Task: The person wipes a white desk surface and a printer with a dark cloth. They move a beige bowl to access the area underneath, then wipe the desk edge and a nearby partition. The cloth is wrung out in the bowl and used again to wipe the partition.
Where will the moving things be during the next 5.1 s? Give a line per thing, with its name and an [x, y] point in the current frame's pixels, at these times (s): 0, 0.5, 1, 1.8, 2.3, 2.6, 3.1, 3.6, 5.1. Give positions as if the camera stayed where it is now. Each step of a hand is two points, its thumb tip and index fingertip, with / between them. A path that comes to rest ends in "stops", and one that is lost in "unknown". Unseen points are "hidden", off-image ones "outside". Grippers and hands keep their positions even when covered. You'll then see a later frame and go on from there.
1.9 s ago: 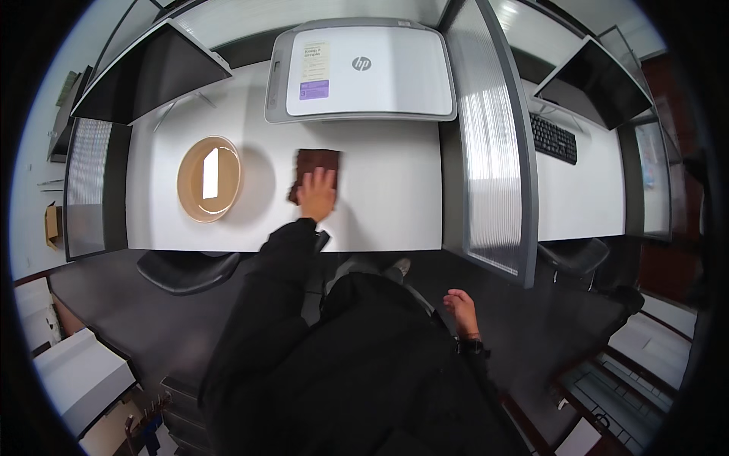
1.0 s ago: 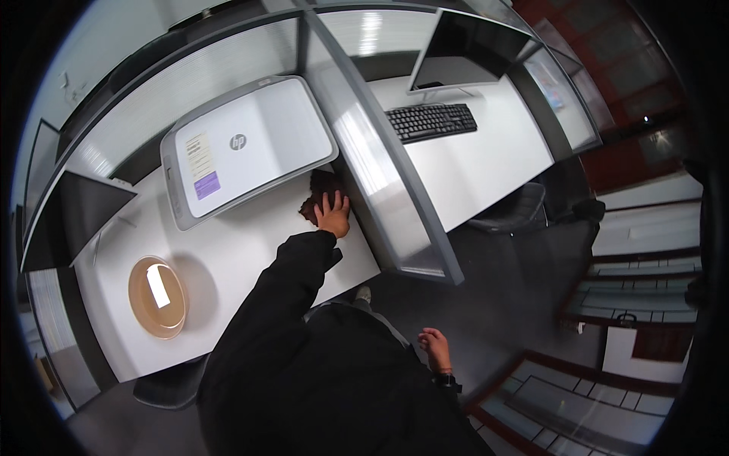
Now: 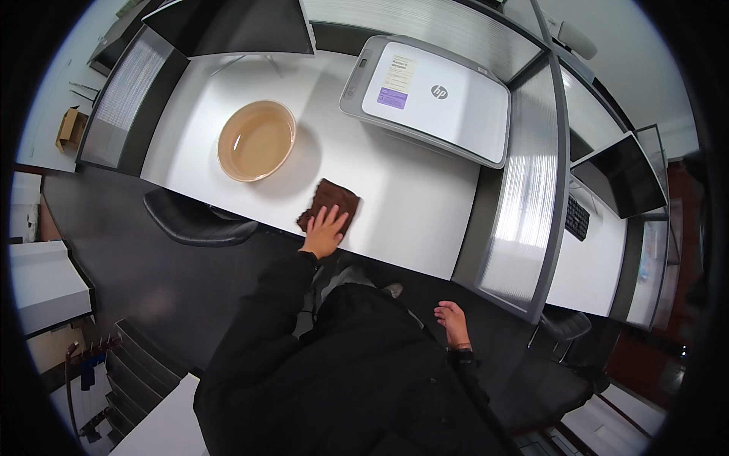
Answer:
dark brown cloth: [329, 209] [307, 176] [387, 161] [436, 203] [367, 238] [412, 242] [448, 180] [440, 226] [362, 153]
left hand: [339, 237]/[346, 215] [329, 193]/[320, 166] [401, 181]/[408, 157] [431, 232]/[447, 213] [369, 269]/[383, 251] [408, 273]/[426, 258] [462, 199]/[466, 179] [449, 252]/[458, 232] [381, 159]/[379, 141]
right hand: [442, 307]/[439, 304] [439, 317]/[437, 314] [435, 341]/[433, 337] [435, 349]/[433, 346] [439, 327]/[437, 323] [439, 338]/[438, 335] [424, 368]/[424, 365] [437, 357]/[436, 353] [434, 295]/[431, 292]

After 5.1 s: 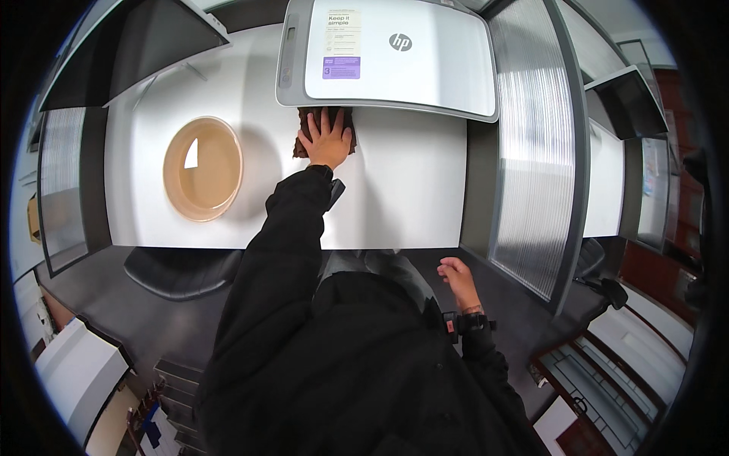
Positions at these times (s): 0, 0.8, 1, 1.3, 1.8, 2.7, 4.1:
dark brown cloth: [325, 131] [315, 224] [301, 214] [294, 166] [289, 117] [280, 202] [352, 196]
left hand: [348, 132]/[340, 111] [335, 236]/[325, 215] [324, 221]/[314, 200] [318, 171]/[309, 151] [314, 122]/[305, 104] [303, 205]/[290, 186] [356, 221]/[365, 209]
right hand: [445, 266]/[441, 262] [448, 266]/[443, 262] [446, 259]/[441, 255] [435, 250]/[430, 248] [427, 250]/[422, 247] [423, 254]/[419, 251] [431, 261]/[426, 257]

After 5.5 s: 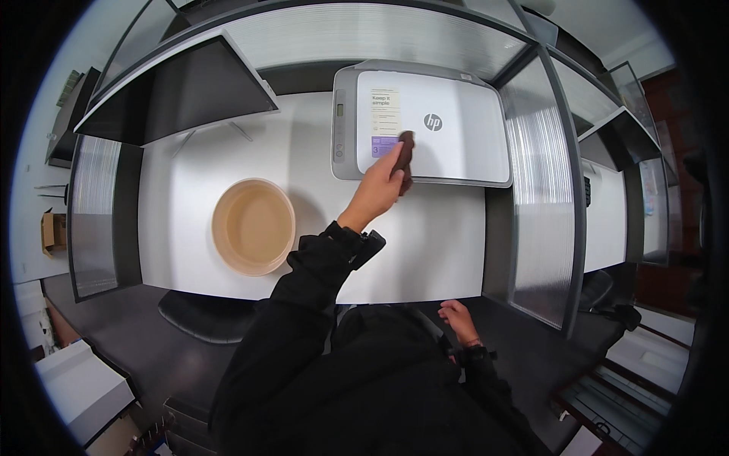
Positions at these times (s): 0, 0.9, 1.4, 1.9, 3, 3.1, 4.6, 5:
dark brown cloth: [404, 160] [406, 153] [474, 166] [485, 169] [466, 138] [472, 141] [424, 86] [438, 88]
left hand: [401, 174]/[399, 148] [421, 179]/[421, 156] [483, 192]/[487, 170] [490, 190]/[493, 172] [468, 154]/[473, 136] [477, 158]/[482, 140] [438, 94]/[436, 80] [447, 99]/[443, 82]
right hand: [444, 309]/[441, 305] [434, 297]/[431, 295] [445, 291]/[441, 287] [454, 288]/[450, 284] [449, 276]/[444, 273] [450, 276]/[445, 274] [446, 277]/[441, 276] [453, 276]/[449, 276]

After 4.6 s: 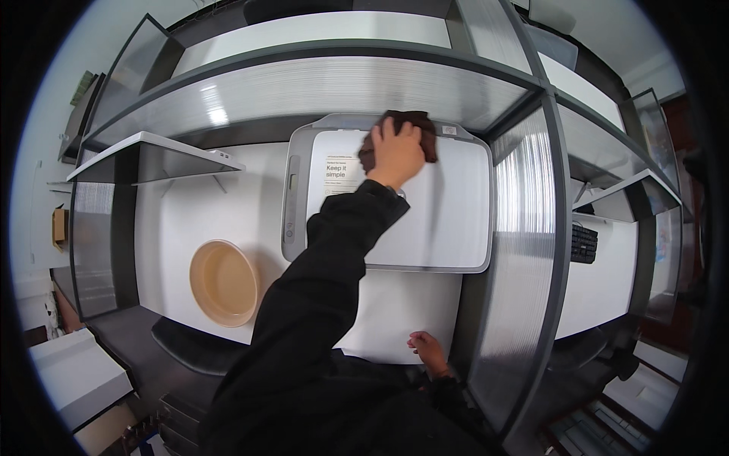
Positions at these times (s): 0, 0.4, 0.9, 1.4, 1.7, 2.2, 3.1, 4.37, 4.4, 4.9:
dark brown cloth: [400, 138] [417, 141] [318, 151] [320, 238] [354, 238] [461, 232] [378, 242] [342, 405] [345, 411] [329, 428]
left hand: [416, 148]/[416, 130] [426, 155]/[424, 132] [314, 165]/[317, 150] [324, 259]/[330, 236] [361, 259]/[373, 236] [467, 251]/[481, 234] [377, 261]/[392, 247] [330, 409]/[336, 401] [334, 414]/[340, 407] [325, 435]/[328, 422]
right hand: [414, 339]/[410, 337] [422, 339]/[419, 337] [408, 341]/[405, 338] [400, 347]/[398, 343] [407, 351]/[405, 347] [424, 361]/[421, 358] [403, 373]/[402, 369] [385, 418]/[383, 411] [382, 418]/[381, 410] [323, 436]/[334, 409]

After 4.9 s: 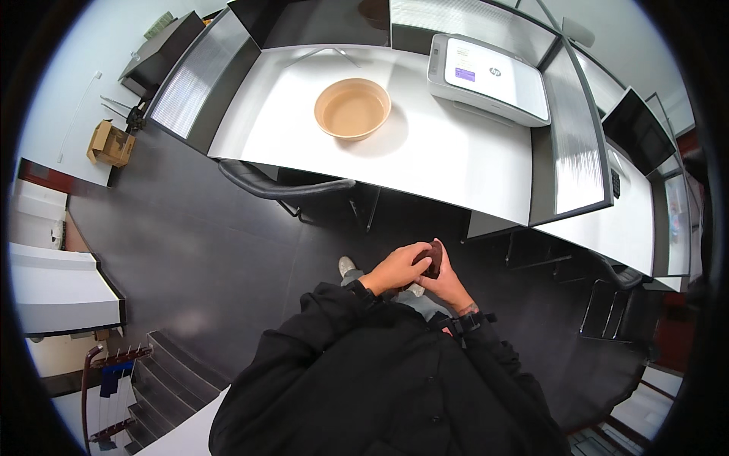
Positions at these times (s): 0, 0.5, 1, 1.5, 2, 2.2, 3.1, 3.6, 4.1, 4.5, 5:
dark brown cloth: [429, 260] [388, 212] [406, 195] [395, 162] [397, 163] [400, 166] [419, 183] [418, 183] [418, 179] [414, 168] [412, 145]
beige bowl: [352, 109] [352, 109] [352, 109] [352, 109] [352, 109] [352, 109] [353, 110] [344, 103] [320, 100] [299, 105] [288, 107]
left hand: [428, 260]/[431, 247] [375, 220]/[384, 212] [320, 170]/[327, 171] [320, 137]/[320, 143] [312, 152]/[315, 156] [324, 148]/[327, 152] [332, 140]/[339, 144] [322, 133]/[326, 136] [300, 132]/[303, 135] [281, 138]/[284, 141] [270, 142]/[276, 145]
right hand: [416, 278]/[436, 238] [375, 231]/[392, 198] [400, 196]/[426, 184] [408, 166]/[413, 152] [393, 174]/[391, 159] [401, 179]/[396, 165] [416, 201]/[413, 184] [417, 201]/[412, 184] [416, 195]/[411, 179] [409, 183]/[410, 165] [408, 158]/[407, 143]

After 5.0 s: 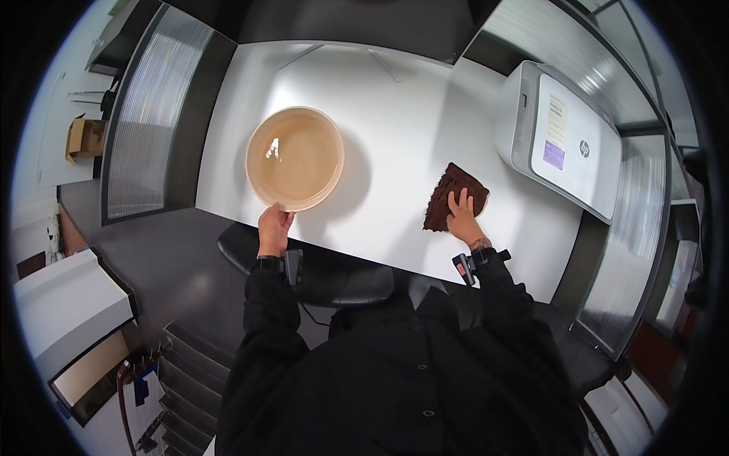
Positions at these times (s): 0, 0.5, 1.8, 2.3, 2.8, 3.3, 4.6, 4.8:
dark brown cloth: [456, 198] [455, 145] [396, 230] [424, 214] [438, 118] [416, 97] [392, 212] [418, 180]
left hand: [276, 203]/[284, 202] [280, 255]/[286, 250] [291, 270]/[296, 264] [284, 272]/[288, 266] [285, 300]/[288, 295] [285, 313]/[288, 308] [286, 293]/[287, 287] [288, 294]/[287, 288]
right hand: [449, 217]/[450, 192] [453, 163]/[452, 140] [395, 250]/[387, 229] [416, 232]/[421, 208] [435, 136]/[438, 114] [416, 117]/[414, 96] [398, 232]/[390, 211] [421, 200]/[417, 178]

